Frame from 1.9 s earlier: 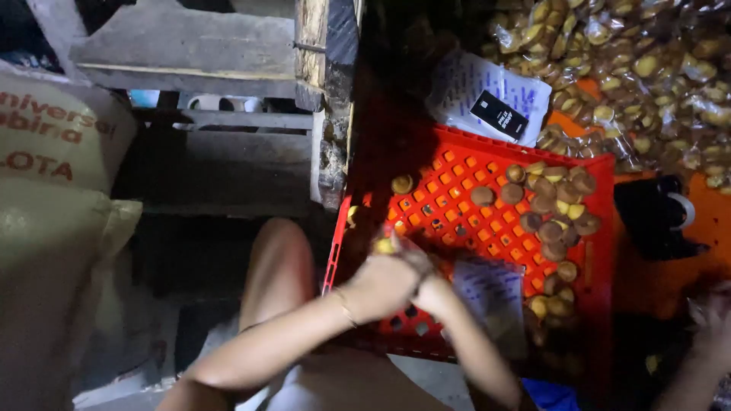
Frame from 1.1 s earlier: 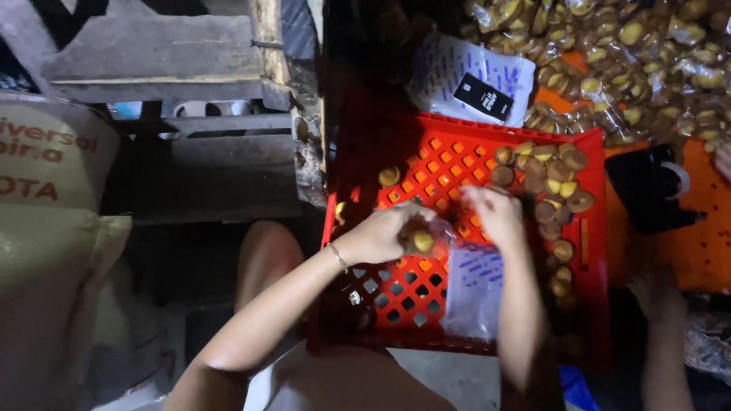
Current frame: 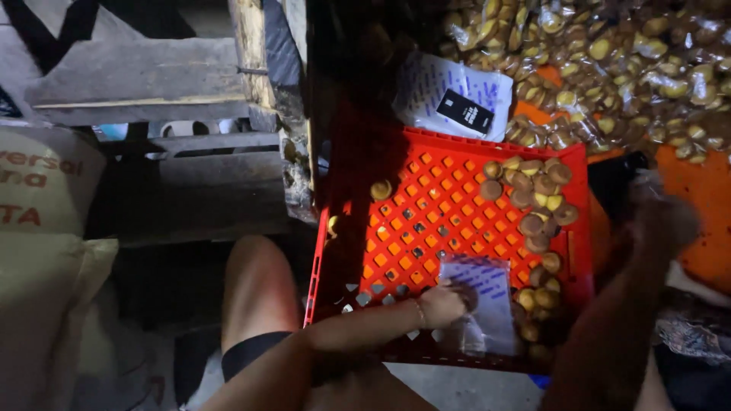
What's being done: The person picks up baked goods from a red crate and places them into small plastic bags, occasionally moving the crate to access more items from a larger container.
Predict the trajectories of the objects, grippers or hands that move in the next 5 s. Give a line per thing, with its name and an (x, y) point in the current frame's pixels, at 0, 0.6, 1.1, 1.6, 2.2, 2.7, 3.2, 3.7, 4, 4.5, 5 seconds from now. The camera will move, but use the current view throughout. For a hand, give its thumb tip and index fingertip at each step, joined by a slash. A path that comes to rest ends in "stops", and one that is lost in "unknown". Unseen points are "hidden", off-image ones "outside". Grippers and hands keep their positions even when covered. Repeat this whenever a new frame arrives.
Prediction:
small clear plastic bag: hidden (429, 267) (354, 269) (354, 296) (351, 303) (400, 246) (433, 251) (444, 249) (440, 244) (483, 244) hidden
round golden pastry: (382, 190) (382, 190) (382, 190) (379, 185) (505, 183) (413, 240) hidden hidden hidden hidden hidden
left hand: (463, 315)/(459, 315) (401, 275)/(411, 272) (326, 270)/(311, 282) (302, 299)/(323, 288) (307, 293)/(335, 292) (411, 257)/(415, 228) (422, 258)/(441, 237) (433, 264)/(447, 238) (435, 256)/(450, 229) (475, 276)/(484, 248) (469, 300)/(459, 309)
right hand: (654, 173)/(664, 208) (444, 285)/(456, 270) (432, 225)/(430, 226) (378, 189)/(381, 175) (483, 172)/(513, 170) (410, 255)/(419, 223) (549, 221)/(544, 202) (463, 239)/(467, 227) (546, 229)/(553, 222) (497, 246)/(494, 236) (595, 201)/(587, 203)

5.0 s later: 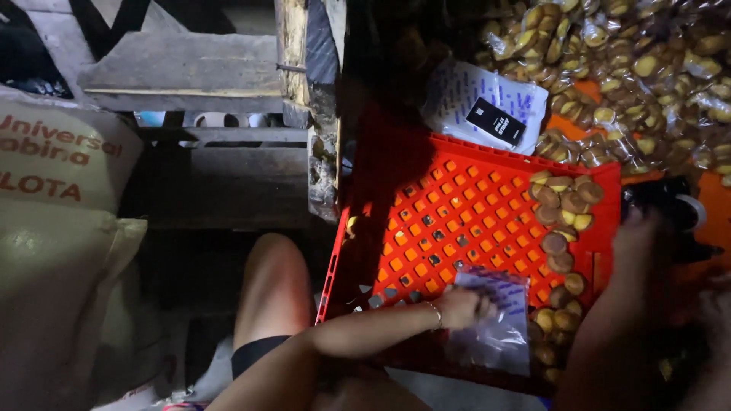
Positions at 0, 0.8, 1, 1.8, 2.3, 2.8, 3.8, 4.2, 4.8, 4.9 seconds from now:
small clear plastic bag: hidden (465, 319) (400, 311) (382, 324) (393, 322) (389, 322) (433, 264) (418, 266) (450, 273) (452, 270)
round yellow pastry: hidden hidden hidden (474, 226) (474, 226) (474, 226) (474, 226) (471, 219) (451, 279) (452, 275)
round brown pastry: hidden hidden hidden (588, 231) (521, 249) (587, 204) hidden hidden hidden hidden
round brown pastry: hidden hidden hidden (527, 231) (527, 231) (579, 192) hidden hidden hidden hidden
left hand: (484, 314)/(473, 322) (431, 343)/(442, 346) (396, 287)/(375, 289) (386, 293)/(391, 291) (380, 293)/(402, 293) (375, 293)/(399, 293) (423, 280)/(418, 274) (407, 274)/(421, 254) (441, 283)/(459, 262) (446, 290)/(462, 269)
right hand: (625, 223)/(617, 224) (474, 282)/(469, 280) (475, 311)/(470, 297) (572, 240)/(598, 230) (507, 258)/(531, 244) (581, 208)/(596, 205) (434, 283)/(425, 283) (468, 224)/(484, 209) (542, 288)/(549, 271) (519, 279)/(528, 264)

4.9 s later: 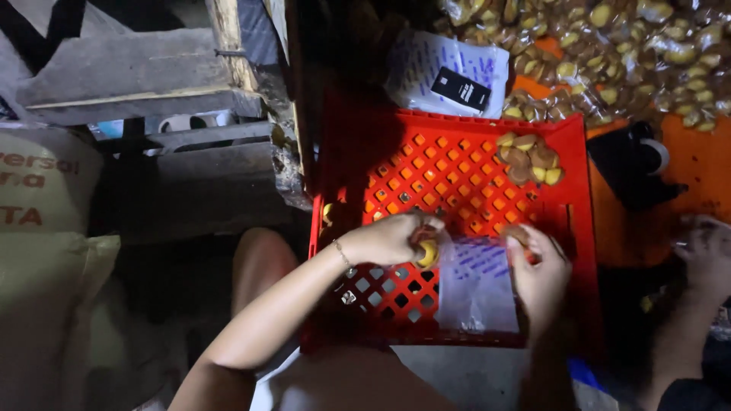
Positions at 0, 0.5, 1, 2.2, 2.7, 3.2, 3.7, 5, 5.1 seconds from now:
small clear plastic bag: (428, 248) (485, 243) hidden hidden hidden hidden hidden hidden hidden
small clear plastic bag: hidden hidden (478, 299) (355, 291) (362, 279) (343, 309) (359, 319) (401, 313) (404, 307)
left hand: (424, 267)/(439, 245) (473, 274)/(479, 264) (475, 257)/(467, 275) (341, 279)/(339, 283) (343, 270)/(355, 275) (315, 283)/(336, 292) (326, 293)/(349, 298) (368, 297)/(389, 287) (371, 296)/(391, 283)
right hand: (498, 248)/(506, 233) (537, 256)/(532, 246) (587, 177)/(594, 168) (534, 133)/(547, 142) (393, 213)/(408, 187) (478, 228)/(489, 202) (490, 216)/(491, 199) (430, 234)/(460, 201) (434, 230)/(466, 197)

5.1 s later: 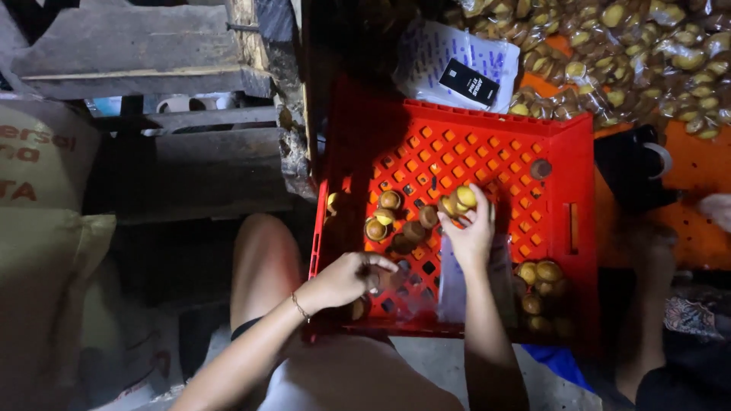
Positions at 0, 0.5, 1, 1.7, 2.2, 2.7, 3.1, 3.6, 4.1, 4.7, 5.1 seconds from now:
small clear plastic bag: (409, 295) (398, 291) (376, 280) (392, 263) (387, 247) (410, 243) (557, 210) hidden hidden hidden hidden
small clear plastic bag: hidden hidden hidden hidden hidden hidden hidden (470, 282) (390, 290) (320, 310) (328, 316)
round yellow pastry: (457, 202) (441, 202) hidden hidden hidden hidden hidden hidden hidden hidden hidden
round golden pastry: (389, 200) (389, 200) (389, 200) (389, 200) (389, 200) (389, 200) (389, 200) (389, 200) (389, 200) (389, 200) (407, 185)
left hand: (375, 283)/(396, 270) (374, 275)/(391, 258) (367, 288)/(389, 268) (375, 289)/(396, 246) (363, 263)/(394, 221) (402, 259)/(432, 224) (470, 298)/(478, 297) (483, 243)/(471, 260) (391, 273)/(395, 276) (283, 295)/(298, 286) (300, 296)/(314, 284)
right hand: (438, 220)/(472, 187) (415, 226)/(446, 190) (386, 278)/(388, 280) (458, 246)/(473, 233) (430, 266)/(432, 251) (417, 257)/(413, 252) (572, 223)/(575, 200) (532, 198)/(534, 188) (402, 299)/(417, 269) (393, 244)/(394, 228) (403, 201)/(403, 183)

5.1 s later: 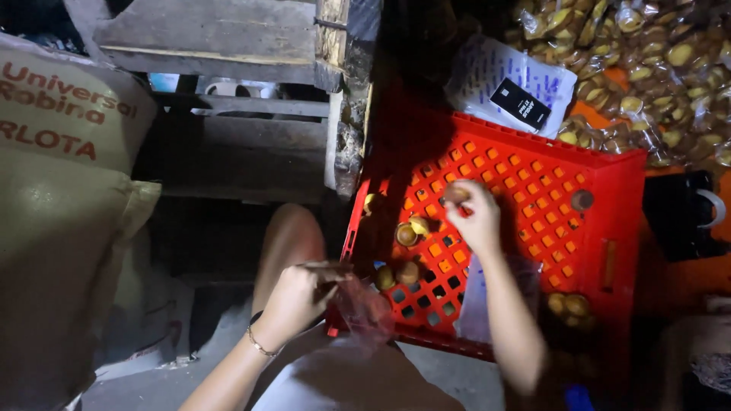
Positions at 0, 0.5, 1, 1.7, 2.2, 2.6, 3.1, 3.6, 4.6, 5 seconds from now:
small clear plastic bag: (363, 309) (371, 321) (411, 312) (400, 286) (445, 274) (455, 261) (479, 248) hidden hidden hidden
small clear plastic bag: hidden hidden hidden hidden hidden hidden hidden hidden (429, 314) (399, 278)
round golden pastry: (456, 195) (434, 219) (445, 251) hidden hidden hidden hidden hidden hidden hidden
left hand: (339, 286)/(354, 276) (363, 286)/(365, 285) (383, 304)/(400, 291) (389, 304)/(400, 271) (439, 296)/(455, 257) (454, 292)/(470, 259) (490, 242)/(496, 244) (492, 305)/(485, 312) (417, 279)/(419, 288) (370, 255)/(385, 264)
right hand: (447, 211)/(450, 193) (430, 229)/(434, 207) (418, 270)/(445, 238) (401, 245)/(402, 221) (510, 283)/(517, 275) (555, 281)/(574, 274) (477, 257)/(495, 237) (658, 207)/(668, 211) (491, 313)/(485, 311) (524, 279)/(538, 296)

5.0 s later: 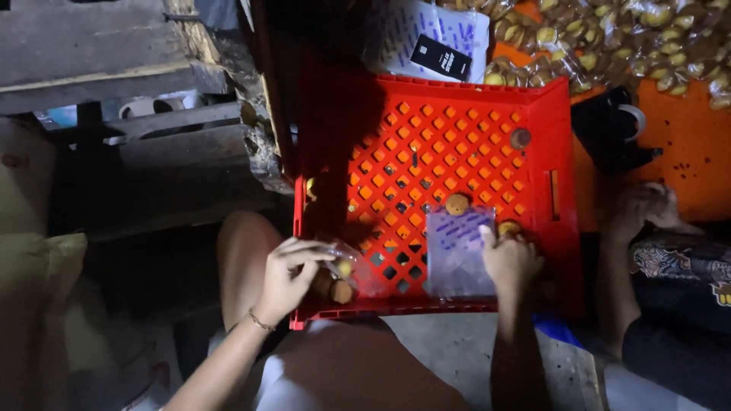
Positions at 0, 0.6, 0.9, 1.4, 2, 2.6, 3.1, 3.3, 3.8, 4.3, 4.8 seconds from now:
small clear plastic bag: (352, 269) (352, 276) (330, 306) (209, 267) (296, 260) (336, 317) (371, 293) (385, 263) (364, 241) (358, 260) (371, 250)
stack of plastic bags with purple print: (460, 252) (367, 135) (352, 128) stops
round yellow pastry: hidden (461, 154) (461, 154) (461, 154) (461, 154) (427, 226) (480, 178) (452, 161) hidden hidden hidden
left hand: (317, 255)/(334, 260) (313, 263)/(330, 273) (290, 293)/(308, 302) (249, 275)/(243, 263) (248, 273)/(255, 275) (286, 297)/(309, 293) (344, 279)/(364, 274) (367, 265)/(376, 255) (386, 262)/(392, 249) (353, 271)/(363, 237) (369, 266)/(385, 231)
right hand: (481, 231)/(498, 243) (388, 118)/(403, 95) (317, 192)/(323, 188) (314, 287)/(317, 262) (487, 237)/(495, 224) (418, 240)/(424, 221) (461, 190)/(484, 167) (443, 179)/(456, 145) (373, 263)/(383, 235) (404, 207)/(415, 189) (434, 274)/(435, 256)

